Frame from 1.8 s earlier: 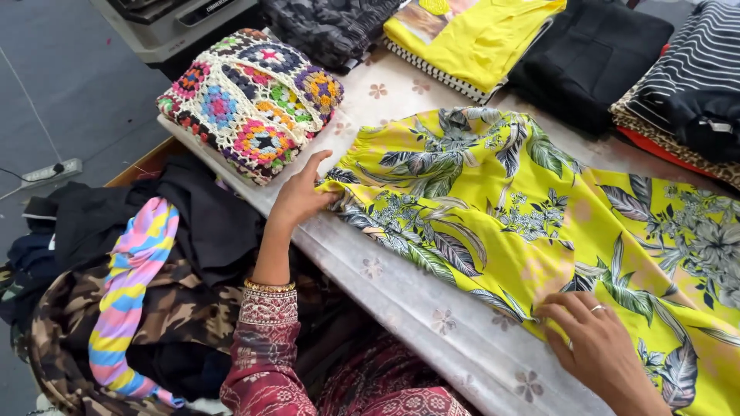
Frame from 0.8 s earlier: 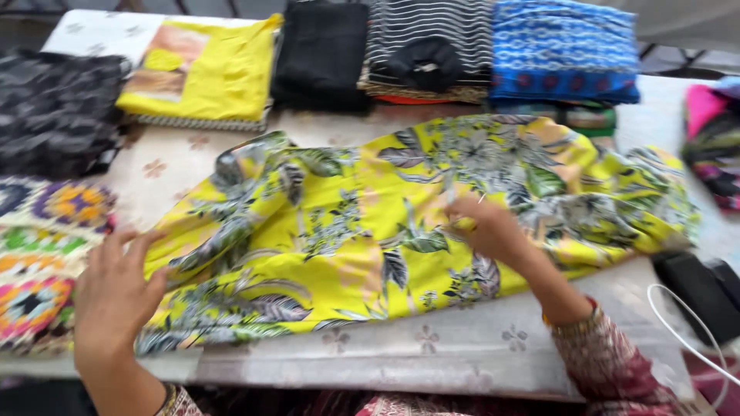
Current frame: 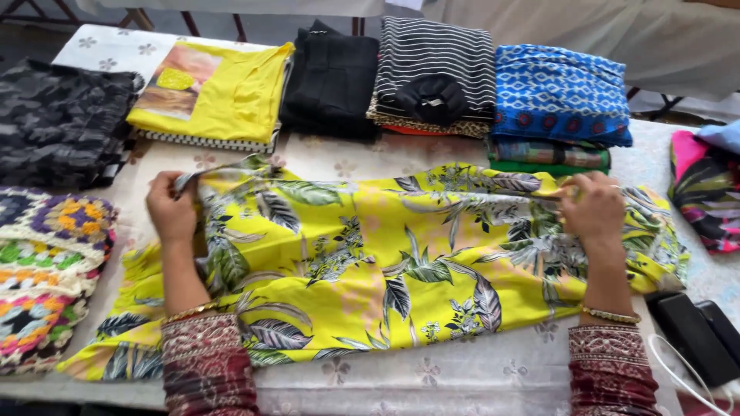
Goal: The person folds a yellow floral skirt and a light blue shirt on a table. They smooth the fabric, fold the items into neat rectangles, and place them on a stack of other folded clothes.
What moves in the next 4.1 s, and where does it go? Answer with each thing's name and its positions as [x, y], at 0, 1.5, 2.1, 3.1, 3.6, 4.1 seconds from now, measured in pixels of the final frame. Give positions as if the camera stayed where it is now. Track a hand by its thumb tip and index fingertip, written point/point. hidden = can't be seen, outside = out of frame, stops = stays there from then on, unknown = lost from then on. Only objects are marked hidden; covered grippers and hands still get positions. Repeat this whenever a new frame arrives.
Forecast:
yellow floral garment: [387, 260] [381, 263] [387, 265] [394, 276] [412, 267] [429, 244]
left hand: [193, 177]/[187, 178] [161, 191]/[163, 182] [165, 186]/[167, 180] [199, 271]/[187, 244] [212, 183]/[202, 178] [249, 188]/[264, 170]
right hand: [567, 192]/[567, 187] [650, 150]/[647, 139] [676, 195]/[662, 188] [610, 213]/[611, 174] unknown

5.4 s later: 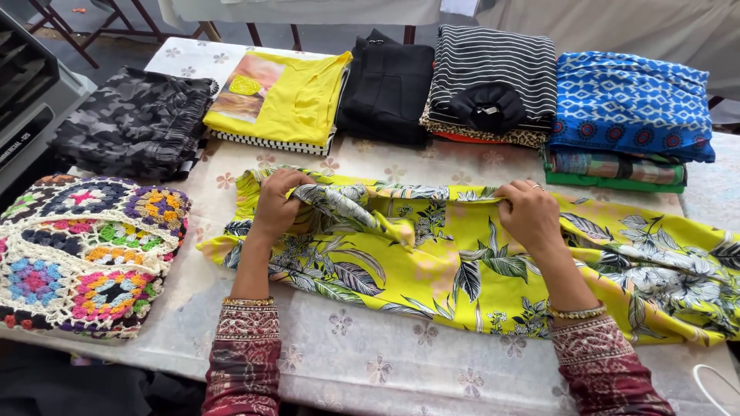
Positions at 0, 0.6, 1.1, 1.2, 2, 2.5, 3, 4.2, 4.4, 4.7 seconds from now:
left hand: [302, 192]/[311, 185] [307, 212]/[320, 202] [308, 213]/[318, 201] [297, 219]/[310, 201] [286, 185]/[290, 179] [288, 193]/[291, 182] [284, 187]/[291, 181] [293, 190]/[294, 181] [291, 191]/[293, 181] [285, 212]/[290, 184]
right hand: [503, 201]/[499, 197] [476, 240]/[460, 228] [395, 227]/[397, 221] [401, 227]/[402, 222] [395, 281]/[378, 262] [408, 284]/[392, 253] [440, 246]/[413, 221] [417, 254]/[418, 217] [426, 242]/[431, 235] [430, 242]/[435, 239]

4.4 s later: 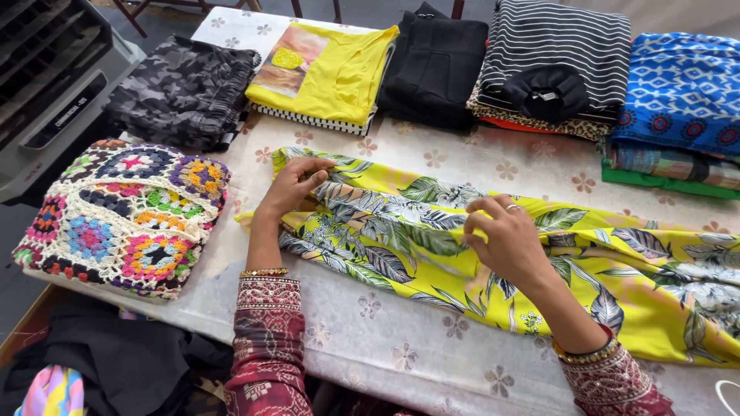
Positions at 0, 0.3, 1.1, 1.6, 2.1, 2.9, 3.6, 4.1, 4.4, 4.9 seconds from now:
yellow floral garment: [503, 263] [512, 266] [509, 261] [509, 261] [497, 246] [450, 230] [440, 227] [440, 227] [441, 228] [452, 228]
left hand: [330, 176]/[332, 165] [322, 196]/[329, 168] [361, 172]/[365, 158] [371, 188]/[353, 176] [320, 174]/[296, 158] [328, 253]/[368, 223] [317, 251]/[343, 221] [318, 253]/[343, 220] [316, 250]/[343, 224] [302, 239]/[343, 223]
right hand: [464, 240]/[470, 233] [470, 241]/[475, 238] [511, 197]/[508, 192] [569, 190]/[571, 184] [736, 280]/outside outside outside outside outside outside

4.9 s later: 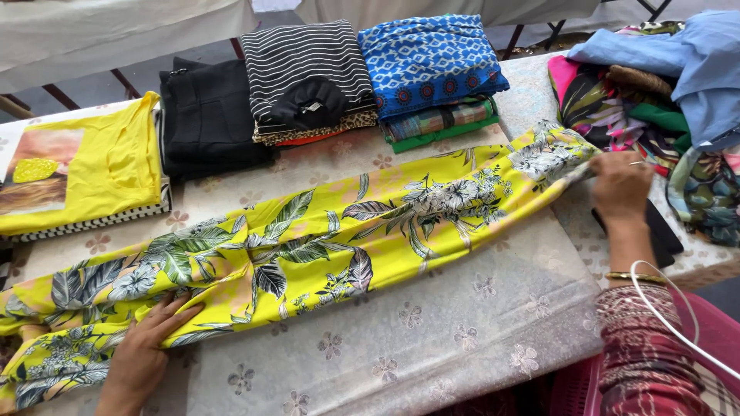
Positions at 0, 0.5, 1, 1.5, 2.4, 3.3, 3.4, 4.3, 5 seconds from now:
yellow floral garment: [303, 252] [310, 262] [317, 266] [316, 265] [315, 264] [322, 273] [323, 270] [309, 278] [308, 271]
left hand: [155, 344]/[195, 303] [154, 375]/[201, 326] [256, 290]/[263, 256] [265, 281]/[261, 268] [264, 255]/[271, 246] [283, 283]/[273, 281] [282, 282]/[273, 280] [283, 283]/[275, 281] [397, 266]/[397, 256]
right hand: [600, 164]/[595, 171] [644, 211]/[641, 206] [523, 162]/[505, 150] [544, 167]/[528, 160] [603, 136]/[598, 138] [596, 173]/[603, 156] [579, 178]/[600, 147] [496, 189]/[494, 150] [486, 228]/[484, 214]

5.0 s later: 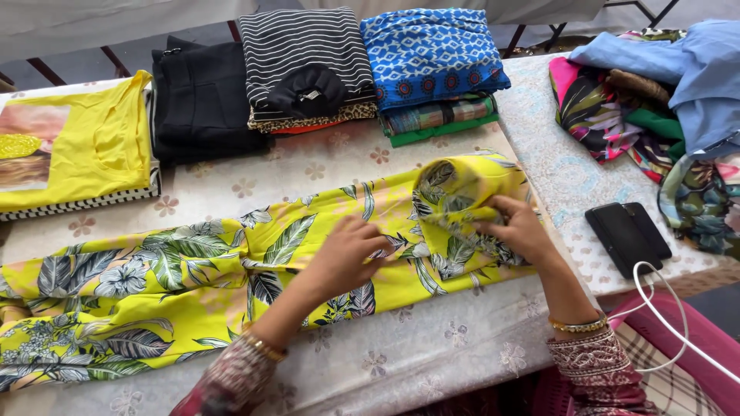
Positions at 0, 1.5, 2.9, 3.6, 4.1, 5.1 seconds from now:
left hand: [384, 262]/[385, 252] [422, 214]/[439, 188] [411, 199]/[417, 188] [409, 195]/[400, 162] [450, 251]/[454, 223] [537, 200]/[549, 175]
right hand: [475, 228]/[474, 215] [446, 204]/[451, 170] [485, 200]/[490, 178] [486, 214]/[486, 189] [600, 212]/[600, 186] [549, 120]/[542, 112]

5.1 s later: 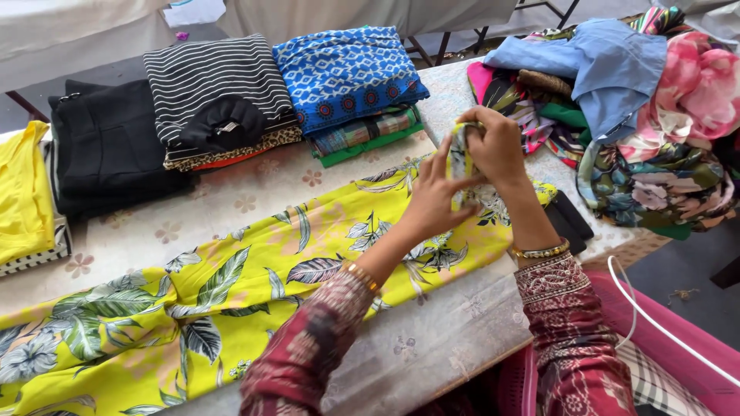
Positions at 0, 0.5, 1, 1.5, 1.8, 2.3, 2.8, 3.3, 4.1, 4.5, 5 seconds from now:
yellow floral garment: [254, 300] [273, 294] [280, 277] [280, 279] [271, 284] [257, 292] [232, 316] [226, 308] [219, 310] [218, 314] [227, 313]
left hand: [472, 204]/[479, 179] [468, 103]/[490, 75] [489, 98]/[517, 64] [525, 161]/[549, 132] [518, 219]/[546, 195] [429, 248]/[438, 228] [319, 222]/[323, 210] [365, 260]/[363, 225] [355, 293]/[341, 287] [360, 268]/[365, 253] [366, 279]/[351, 234]
right hand: [473, 125]/[465, 119] [497, 178]/[485, 162] [482, 146]/[480, 133] [532, 142]/[540, 128] [558, 153]/[554, 148] [504, 187]/[519, 173] [363, 259]/[356, 232] [423, 194]/[425, 186] [379, 250]/[376, 240] [373, 300]/[362, 278] [426, 215]/[430, 178]

